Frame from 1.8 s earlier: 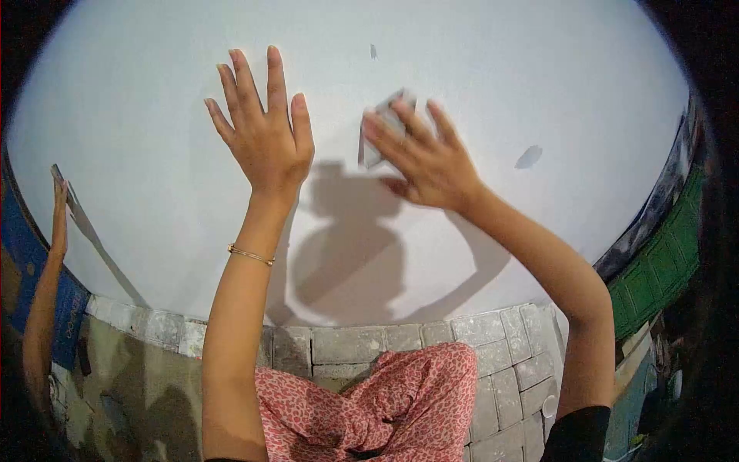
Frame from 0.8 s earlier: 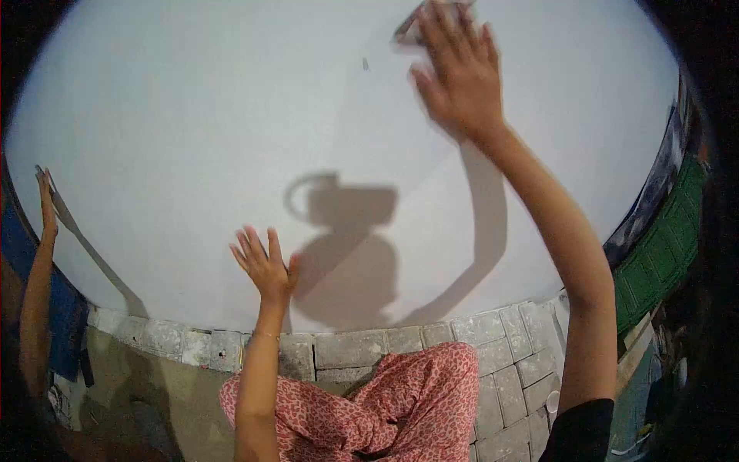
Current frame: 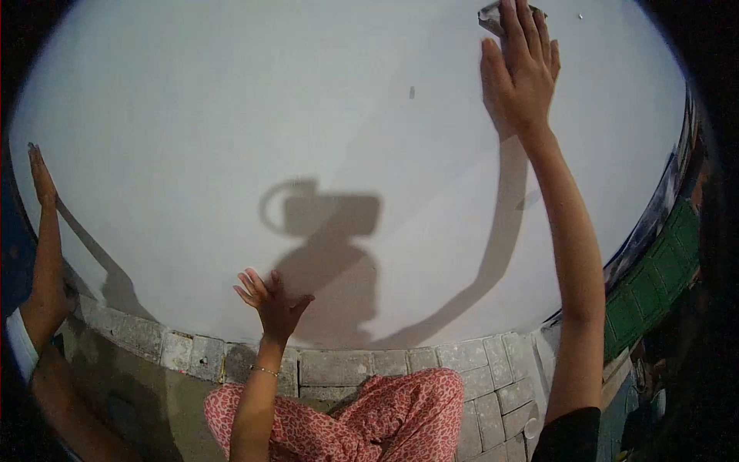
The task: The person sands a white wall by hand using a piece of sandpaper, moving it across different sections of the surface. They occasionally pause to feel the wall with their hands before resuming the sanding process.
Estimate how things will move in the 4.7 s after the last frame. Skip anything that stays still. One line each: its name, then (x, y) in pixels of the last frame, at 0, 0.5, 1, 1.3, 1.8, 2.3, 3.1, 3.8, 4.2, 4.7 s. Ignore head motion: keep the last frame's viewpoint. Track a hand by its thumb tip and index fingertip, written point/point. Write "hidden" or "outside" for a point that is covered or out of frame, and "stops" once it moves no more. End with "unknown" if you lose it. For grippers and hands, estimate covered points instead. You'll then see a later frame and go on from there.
folded gray sandpaper: (508, 18) (400, 230) (446, 29) (372, 249) (541, 57) (430, 179) (456, 115) (396, 149) (450, 63) (422, 103)
right hand: (491, 42)/outside (415, 263)/(386, 244) (414, 67)/(435, 12) (390, 275)/(357, 257) (507, 72)/(539, 45) (425, 221)/(413, 182) (432, 155)/(444, 105) (395, 180)/(395, 131) (416, 100)/(441, 50) (394, 144)/(410, 92)

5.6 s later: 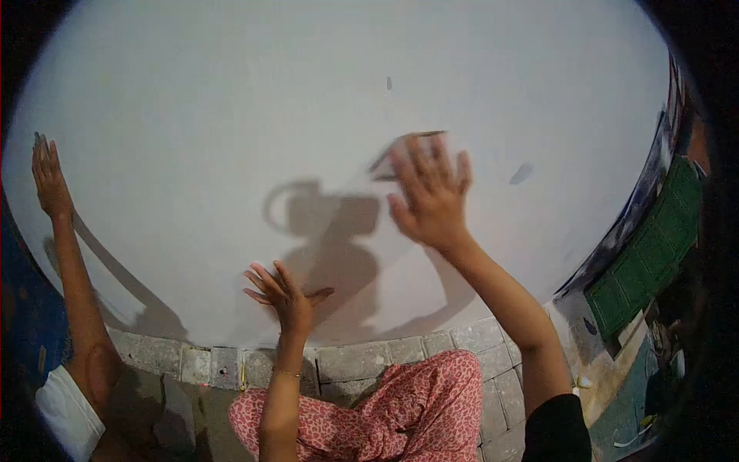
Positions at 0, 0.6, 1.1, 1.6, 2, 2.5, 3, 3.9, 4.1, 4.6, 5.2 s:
folded gray sandpaper: (406, 156) (512, 179) (523, 175) (519, 178) (508, 193) (434, 238) (362, 283) (374, 320) (461, 286) (307, 234) (295, 222)
right hand: (396, 194)/(396, 153) (483, 194)/(516, 172) (495, 190)/(526, 167) (488, 196)/(522, 175) (481, 208)/(515, 186) (415, 266)/(427, 233) (357, 307)/(350, 287) (375, 317)/(395, 310) (456, 277)/(476, 283) (301, 270)/(303, 231) (297, 270)/(280, 236)

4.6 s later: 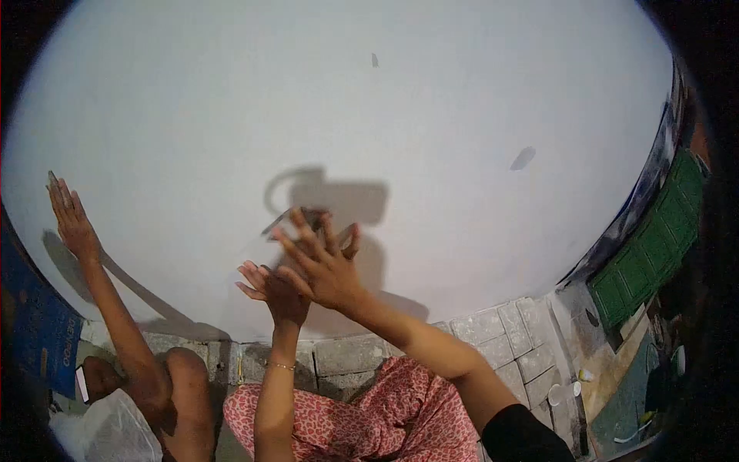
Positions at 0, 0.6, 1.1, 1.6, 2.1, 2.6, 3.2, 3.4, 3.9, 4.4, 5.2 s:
folded gray sandpaper: (294, 225) (282, 213) (462, 40) (424, 68) (412, 123) (388, 175) (433, 156) (404, 212) (408, 243) (376, 232) (382, 148)
right hand: (289, 263)/(289, 222) (285, 263)/(265, 228) (411, 76)/(450, 32) (397, 116)/(408, 69) (393, 166)/(394, 122) (378, 218)/(372, 183) (415, 196)/(420, 157) (412, 241)/(397, 219) (408, 274)/(402, 246) (382, 267)/(367, 244) (367, 198)/(363, 159)

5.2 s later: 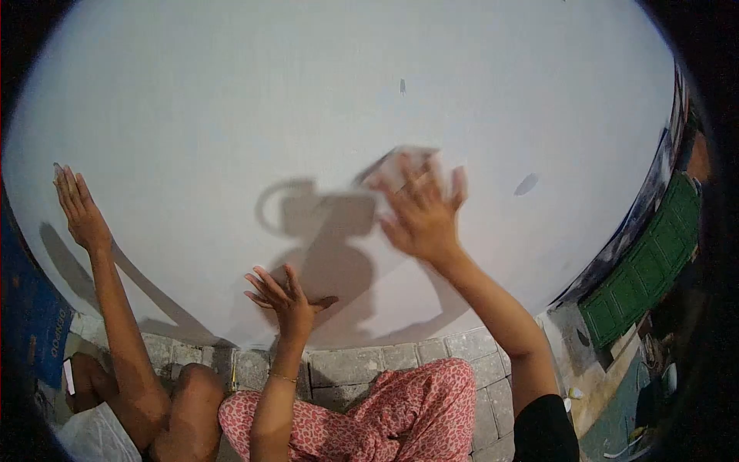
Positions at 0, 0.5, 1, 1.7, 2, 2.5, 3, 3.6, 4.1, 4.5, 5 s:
folded gray sandpaper: (398, 169) (370, 140) (449, 156) (469, 105) (444, 143) (444, 153) (445, 143) (464, 149) (445, 209) (455, 170) (340, 219)
left hand: (336, 298)/(283, 264) (335, 297)/(286, 266) (336, 299)/(285, 267) (332, 300)/(292, 276) (329, 301)/(292, 277) unknown
right hand: (381, 215)/(381, 178) (355, 200)/(352, 158) (429, 195)/(436, 158) (469, 154)/(453, 118) (457, 186)/(438, 152) (453, 195)/(438, 162) (456, 180)/(444, 150) (466, 186)/(460, 152) (447, 240)/(447, 210) (416, 221)/(431, 180) (369, 261)/(352, 244)

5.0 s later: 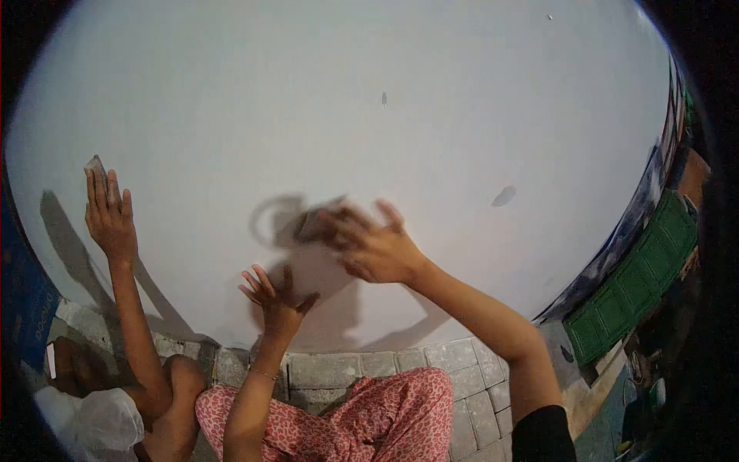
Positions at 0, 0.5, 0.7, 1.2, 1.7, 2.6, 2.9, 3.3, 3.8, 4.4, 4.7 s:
folded gray sandpaper: (322, 221) (386, 150) (380, 194) (377, 211) (399, 126) (354, 106) (346, 99) (308, 57) (437, 145) (423, 158) (397, 169)
left hand: (318, 297)/(287, 266) (314, 297)/(285, 267) (313, 297)/(286, 270) (395, 268)/(389, 216) (421, 171)/(417, 121) (377, 153)/(376, 106) (360, 146)/(367, 99) (343, 115)/(333, 62) (432, 192)/(453, 154) (420, 203)/(440, 165) (395, 213)/(414, 172)
right hand: (348, 262)/(332, 245) (393, 195)/(385, 162) (378, 241)/(373, 205) (396, 249)/(390, 220) (356, 379)/(345, 366) (344, 375)/(339, 367) stops

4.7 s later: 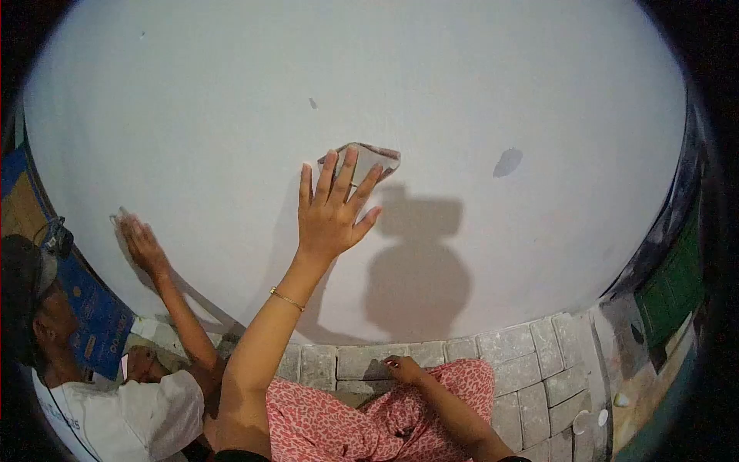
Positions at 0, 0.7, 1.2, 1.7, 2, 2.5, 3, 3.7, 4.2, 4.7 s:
folded gray sandpaper: (361, 164) (262, 153) (305, 183) (324, 188) (318, 185) (359, 169) (320, 132) (293, 188) (324, 218) (323, 241)
left hand: (376, 206)/(373, 163) (306, 184)/(271, 151) (335, 214)/(311, 176) (347, 222)/(333, 187) (338, 216)/(317, 181) (370, 208)/(367, 170) (357, 176)/(334, 136) (334, 217)/(301, 186) (335, 243)/(314, 213) (344, 270)/(332, 241)

